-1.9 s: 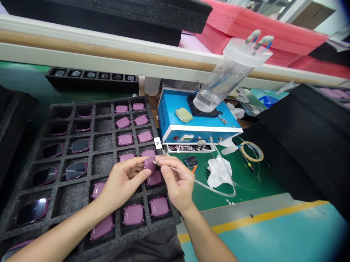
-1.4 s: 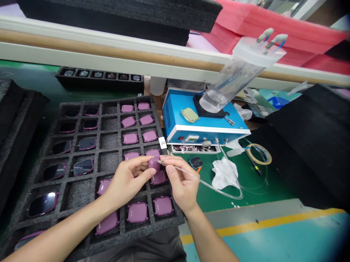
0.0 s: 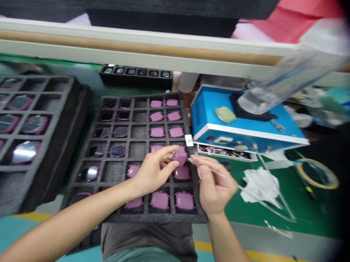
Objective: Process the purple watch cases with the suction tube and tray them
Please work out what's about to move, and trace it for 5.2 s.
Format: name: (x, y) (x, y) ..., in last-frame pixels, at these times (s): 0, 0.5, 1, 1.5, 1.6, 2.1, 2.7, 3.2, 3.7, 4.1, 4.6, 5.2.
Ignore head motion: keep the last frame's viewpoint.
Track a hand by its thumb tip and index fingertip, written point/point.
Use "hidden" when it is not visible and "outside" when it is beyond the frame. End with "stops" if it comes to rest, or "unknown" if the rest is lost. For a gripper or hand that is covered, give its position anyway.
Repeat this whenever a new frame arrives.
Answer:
clear suction tube: (262, 203) (253, 202) (258, 211) (257, 200) (255, 199) (254, 198) (247, 199) (253, 200) (252, 195) stops
purple watch case: (180, 156) (135, 150) stops
purple watch case: (117, 151) (115, 156) (116, 145) (181, 156) (181, 156) (180, 157) (179, 160) (178, 158) stops
left hand: (175, 162)/(177, 150) (118, 159)/(126, 152) (120, 148)/(124, 145) (183, 163)/(178, 154) (183, 163)/(179, 155) (182, 164)/(180, 156) (181, 167)/(180, 161) (181, 165)/(180, 159) (182, 162)/(180, 156) stops
right hand: (197, 165)/(192, 163) (196, 167)/(193, 166) (196, 168)/(192, 165) (196, 162)/(190, 159) (196, 162)/(190, 158) (195, 162)/(191, 158) (194, 165)/(189, 162) (193, 163)/(187, 160) stops

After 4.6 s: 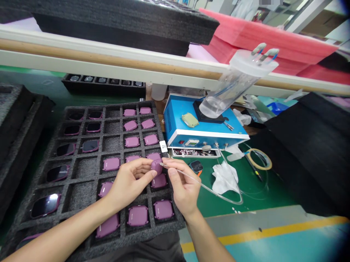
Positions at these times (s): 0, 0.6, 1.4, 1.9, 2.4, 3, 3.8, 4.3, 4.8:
clear suction tube: (219, 196) (218, 197) (224, 207) (221, 205) (217, 203) (217, 203) (216, 202) stops
purple watch case: (157, 167) (156, 167) (111, 146) stops
purple watch case: (90, 146) (90, 146) (93, 149) (151, 167) (155, 170) stops
left hand: (158, 172)/(156, 166) (159, 173)/(157, 166) (88, 153)/(94, 150) (153, 171)/(154, 165) (157, 178)/(155, 170) (158, 178)/(156, 170) (157, 178)/(156, 170) (156, 176)/(156, 169) (156, 175)/(154, 166)
right hand: (171, 169)/(164, 167) (171, 170)/(164, 168) (170, 176)/(167, 174) (171, 175)/(167, 171) (169, 174)/(166, 172) (169, 174)/(165, 172) stops

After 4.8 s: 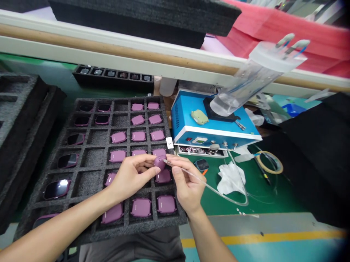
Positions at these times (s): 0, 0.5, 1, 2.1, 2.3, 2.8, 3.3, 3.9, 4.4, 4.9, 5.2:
clear suction tube: (224, 196) (225, 196) (225, 196) (228, 201) (225, 199) (226, 198) (229, 208) (230, 209) (228, 206) (226, 199) (224, 197)
purple watch case: (160, 163) (160, 163) (160, 163) (161, 165) (158, 164) (158, 163) (148, 151) (121, 121) stops
purple watch case: (102, 119) (102, 119) (102, 119) (102, 119) (102, 119) (102, 119) (102, 119) (103, 122) (152, 148) (162, 161) (162, 161)
left hand: (162, 169)/(160, 160) (161, 169)/(160, 161) (162, 169)/(160, 161) (161, 172)/(163, 165) (161, 170)/(161, 163) (160, 170)/(158, 161) (141, 149)/(147, 142) (100, 126)/(105, 122) (141, 145)/(146, 144) (159, 163)/(162, 160) (159, 164)/(162, 161)
right hand: (174, 167)/(169, 165) (174, 166)/(169, 164) (175, 166)/(169, 164) (173, 170)/(169, 167) (173, 168)/(167, 166) (172, 167)/(167, 165) (173, 174)/(170, 170) (173, 175)/(169, 172) (177, 171)/(174, 168) (178, 167)/(174, 163) (177, 167)/(174, 163)

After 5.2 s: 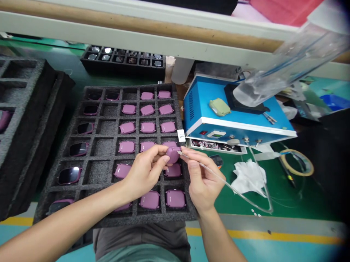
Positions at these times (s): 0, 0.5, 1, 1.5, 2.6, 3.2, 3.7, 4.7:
clear suction tube: (246, 199) (246, 199) (246, 200) (246, 198) (246, 199) (246, 199) (246, 199) (251, 211)
purple watch case: (173, 154) (173, 154) (173, 154) (174, 154) (173, 154) (173, 154) (173, 154) (127, 96)
left hand: (169, 157)/(172, 154) (169, 157)/(172, 155) (169, 158)/(172, 156) (169, 157)/(171, 156) (169, 157)/(172, 156) (168, 157)/(171, 156) (168, 158)/(171, 156) (121, 91)/(128, 89)
right hand: (189, 161)/(186, 157) (190, 160)/(186, 156) (189, 161)/(184, 158) (189, 160)/(183, 157) (189, 159)/(183, 157) (188, 159)/(183, 157) (188, 160)/(183, 157) (186, 168)/(182, 165)

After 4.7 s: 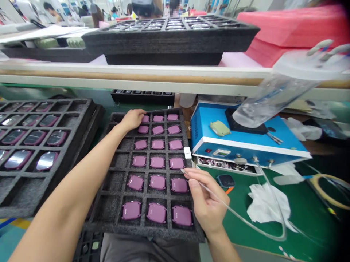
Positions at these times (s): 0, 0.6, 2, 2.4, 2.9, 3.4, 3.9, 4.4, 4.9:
clear suction tube: (254, 228) (256, 226) (246, 214) (246, 214) (246, 214) (247, 213) stops
purple watch case: hidden (147, 119) (180, 167) stops
left hand: (141, 114)/(146, 113) (150, 126)/(152, 122) (184, 172)/(186, 162) stops
right hand: (192, 181)/(187, 177) (195, 180)/(191, 177) (195, 175)/(190, 171) stops

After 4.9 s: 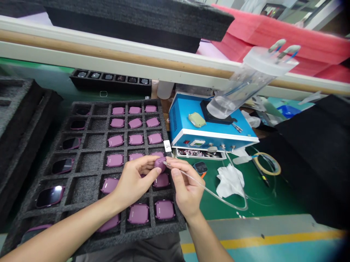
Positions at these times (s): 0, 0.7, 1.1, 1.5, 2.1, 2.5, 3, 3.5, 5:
clear suction tube: (224, 201) (225, 201) (224, 201) (225, 204) (226, 215) (222, 212) (223, 211) (229, 210) (223, 203)
purple watch case: (160, 164) (160, 164) (160, 164) (161, 164) (68, 237) (76, 226) stops
purple watch case: (36, 232) (36, 232) (36, 232) (36, 232) (37, 229) (38, 227) (38, 225) (158, 172) (157, 170)
left hand: (164, 168)/(164, 158) (164, 168)/(165, 158) (164, 168)/(165, 158) (163, 169)/(164, 160) (57, 239)/(81, 225) (36, 257)/(59, 230) (42, 238)/(57, 213) (160, 177)/(158, 167) (160, 176)/(160, 168)
right hand: (174, 170)/(168, 167) (174, 169)/(168, 167) (174, 170)/(169, 167) (174, 171)/(169, 168) (174, 182)/(172, 178) (173, 181)/(171, 176) (174, 181)/(172, 176) (174, 177)/(170, 175) (171, 175)/(166, 173)

